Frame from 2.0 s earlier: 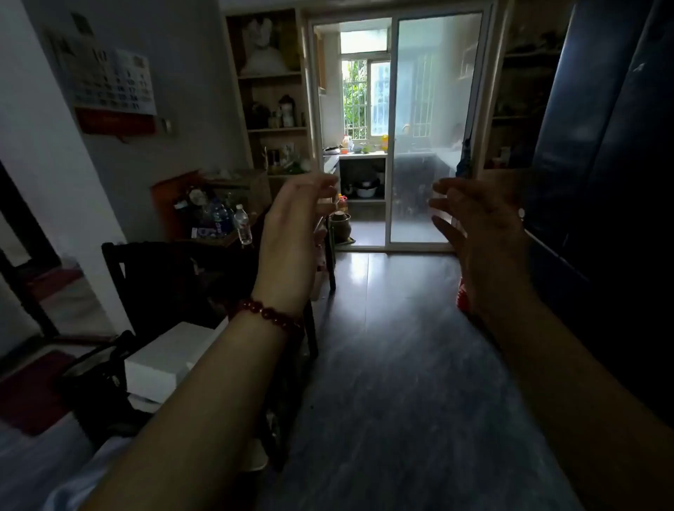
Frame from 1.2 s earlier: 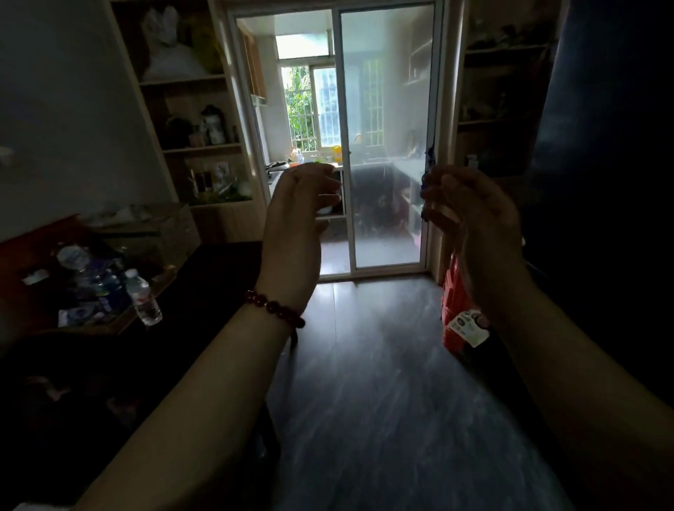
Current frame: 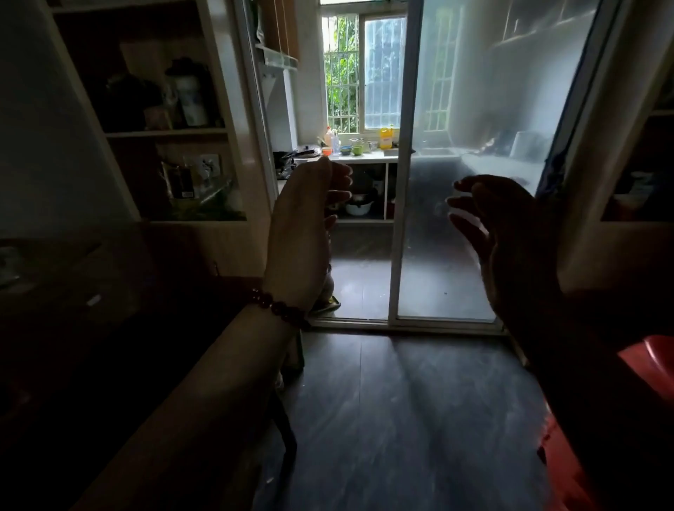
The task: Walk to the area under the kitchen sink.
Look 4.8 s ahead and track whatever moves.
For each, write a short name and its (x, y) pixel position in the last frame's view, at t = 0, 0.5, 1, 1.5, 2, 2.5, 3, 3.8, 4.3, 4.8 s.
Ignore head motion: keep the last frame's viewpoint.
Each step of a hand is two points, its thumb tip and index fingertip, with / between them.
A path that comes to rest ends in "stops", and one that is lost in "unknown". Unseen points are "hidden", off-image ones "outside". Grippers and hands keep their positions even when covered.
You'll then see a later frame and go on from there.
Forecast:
left hand: (320, 162)/(356, 173) (328, 127)/(344, 133) (317, 112)/(325, 116) (326, 110)/(332, 113) (332, 105)/(338, 107) (351, 104)/(355, 106) (378, 102)/(382, 104) (411, 102)/(413, 103) (428, 104)/(431, 105) (439, 108)/(440, 110)
right hand: (472, 189)/(468, 180) (393, 127)/(388, 126) (356, 117)/(356, 116) (356, 112)/(356, 112) (358, 111)/(356, 110) (372, 107)/(371, 106) (397, 105)/(396, 104) (425, 104)/(423, 103) (440, 106)/(439, 105) (448, 110)/(448, 110)

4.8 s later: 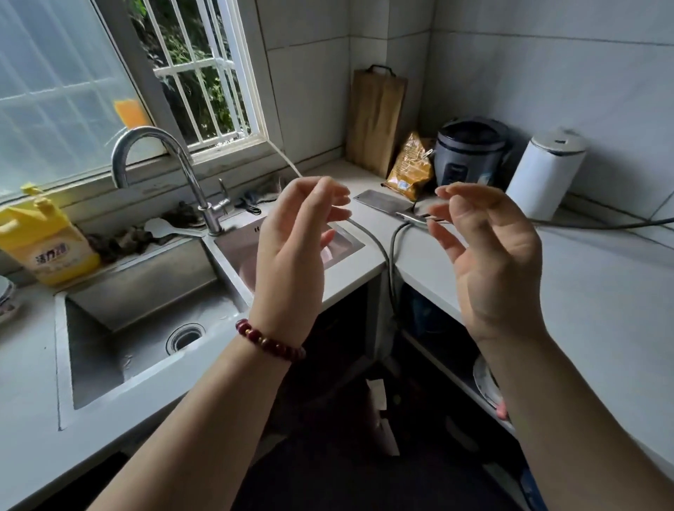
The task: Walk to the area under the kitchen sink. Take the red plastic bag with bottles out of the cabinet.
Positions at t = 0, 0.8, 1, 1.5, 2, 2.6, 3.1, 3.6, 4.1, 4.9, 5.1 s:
left hand: (332, 186)/(353, 197) (358, 335)/(371, 334) (365, 364)/(377, 361) (378, 406)/(386, 405) (382, 412)/(387, 410) (390, 426)/(391, 421) (376, 433)/(379, 425) (369, 423)/(364, 405) (361, 418)/(360, 406) (365, 422)/(357, 406) (365, 422)/(356, 405)
right hand: (456, 203)/(449, 193) (402, 339)/(405, 333) (399, 366)/(402, 361) (403, 399)/(403, 397) (403, 414)/(401, 411) (404, 416)/(404, 413) (399, 436)/(392, 423) (408, 424)/(400, 412) (422, 414)/(423, 412) (414, 409)/(420, 405) (419, 410)/(417, 409)

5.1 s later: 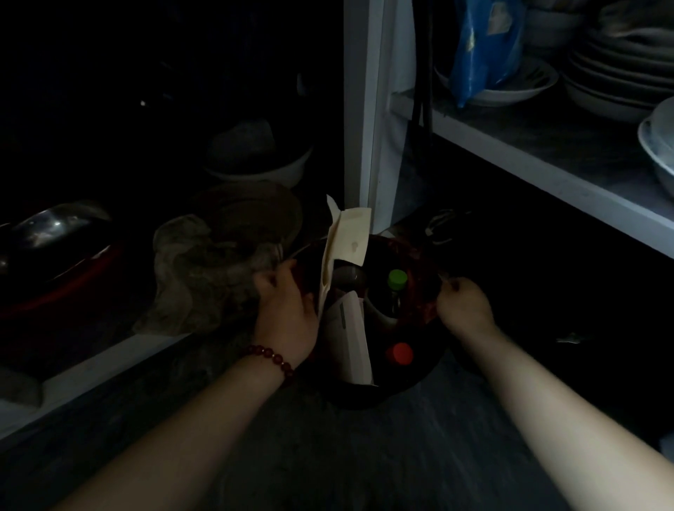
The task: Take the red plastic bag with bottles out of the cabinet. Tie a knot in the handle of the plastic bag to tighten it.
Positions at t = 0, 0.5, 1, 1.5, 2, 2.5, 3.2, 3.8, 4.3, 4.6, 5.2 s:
red plastic bag with bottles and cardboard: (364, 314) (366, 315) (367, 316) (368, 321) (372, 321) (379, 307) (381, 296) (370, 269) (335, 292) (213, 398) hidden
left hand: (308, 290)/(291, 252) (317, 285)/(311, 250) (312, 271)/(310, 246) (310, 267)/(316, 271) (309, 261)/(318, 261) (352, 224)/(349, 222) (360, 217)/(356, 197) (376, 152)/(365, 106) outside unknown
right hand: (444, 285)/(437, 290) (454, 281)/(443, 264) (439, 263)/(439, 255) (428, 250)/(421, 255) (419, 248)/(414, 259) (399, 223)/(390, 229) (378, 229)/(381, 211) (377, 147)/(386, 127) outside unknown

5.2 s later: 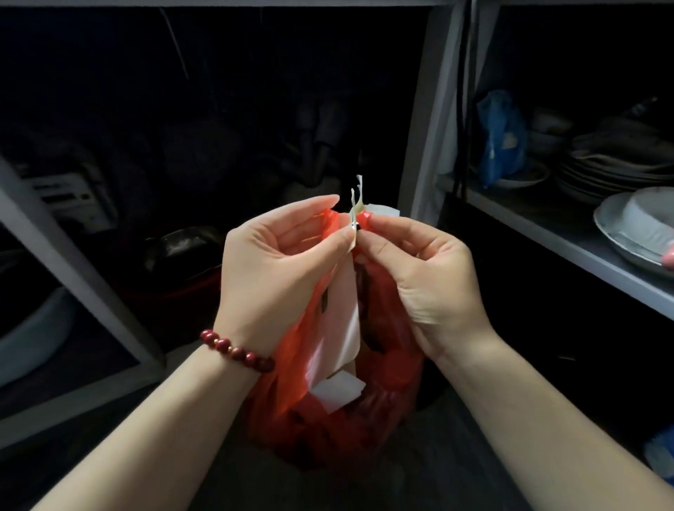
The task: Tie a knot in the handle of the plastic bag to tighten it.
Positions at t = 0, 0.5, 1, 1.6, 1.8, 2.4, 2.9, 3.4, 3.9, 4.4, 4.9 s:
red plastic bag with bottles and cardboard: (339, 363) (280, 404) (299, 424) (312, 429) (314, 431) (314, 431) (312, 429) (317, 424) (319, 417) (310, 431) (313, 430)
left hand: (356, 232)/(347, 198) (281, 325)/(271, 299) (278, 372)/(269, 349) (301, 397)/(301, 380) (306, 388)/(303, 374) (316, 400)/(317, 387) (293, 368)/(301, 366) (306, 395)/(309, 353) (321, 415)/(322, 397) (292, 397)/(295, 357) (307, 383)/(293, 356)
right hand: (357, 236)/(356, 222) (284, 322)/(282, 310) (301, 352)/(300, 343) (312, 363)/(308, 355) (310, 363)/(307, 355) (310, 366)/(301, 356) (316, 354)/(305, 359) (325, 342)/(313, 339) (320, 346)/(310, 343) (293, 395)/(284, 367) (310, 371)/(299, 366)

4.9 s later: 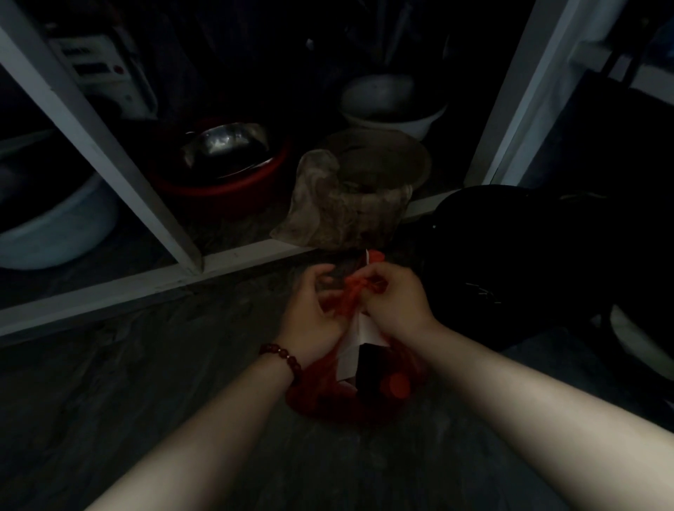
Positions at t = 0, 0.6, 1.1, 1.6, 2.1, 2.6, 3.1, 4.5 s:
red plastic bag with bottles and cardboard: (356, 358) (357, 362) (370, 370) (363, 365) (351, 364) (344, 365) (354, 367) (358, 362)
left hand: (354, 304)/(339, 269) (332, 294)/(331, 271) (377, 320)/(359, 283) (356, 294)/(372, 284) (348, 305)/(367, 300) (367, 338)/(359, 295) (372, 340)/(375, 327) (340, 301)/(350, 290)
right hand: (358, 290)/(345, 282) (352, 333)/(349, 300) (365, 301)/(356, 295) (355, 293)/(354, 267) (358, 315)/(357, 307) (350, 309)/(348, 309) (352, 296)/(350, 293) (344, 292)/(347, 316)

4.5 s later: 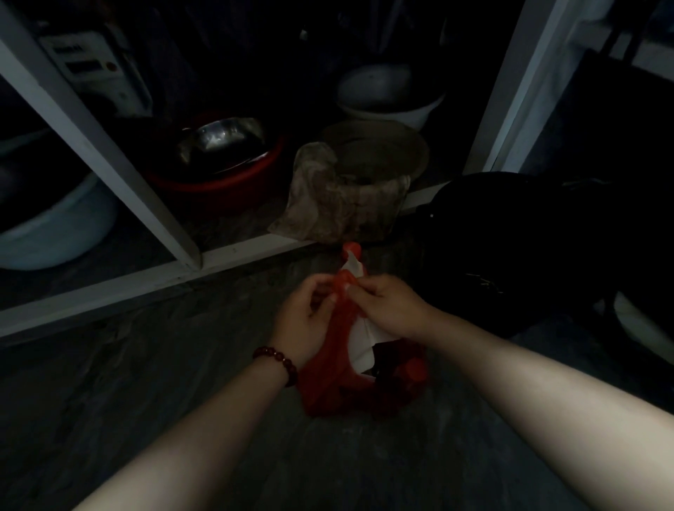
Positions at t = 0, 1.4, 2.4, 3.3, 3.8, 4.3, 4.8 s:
left hand: (337, 292)/(346, 281) (342, 293)/(350, 298) (348, 291)/(360, 302) (328, 303)/(323, 304) (348, 287)/(327, 291) (328, 312)/(330, 318) (348, 299)/(325, 310)
right hand: (340, 283)/(344, 308) (354, 300)/(348, 295) (346, 300)/(353, 298) (370, 310)/(396, 318) (346, 275)/(347, 293) (350, 290)/(367, 308) (369, 294)/(383, 312)

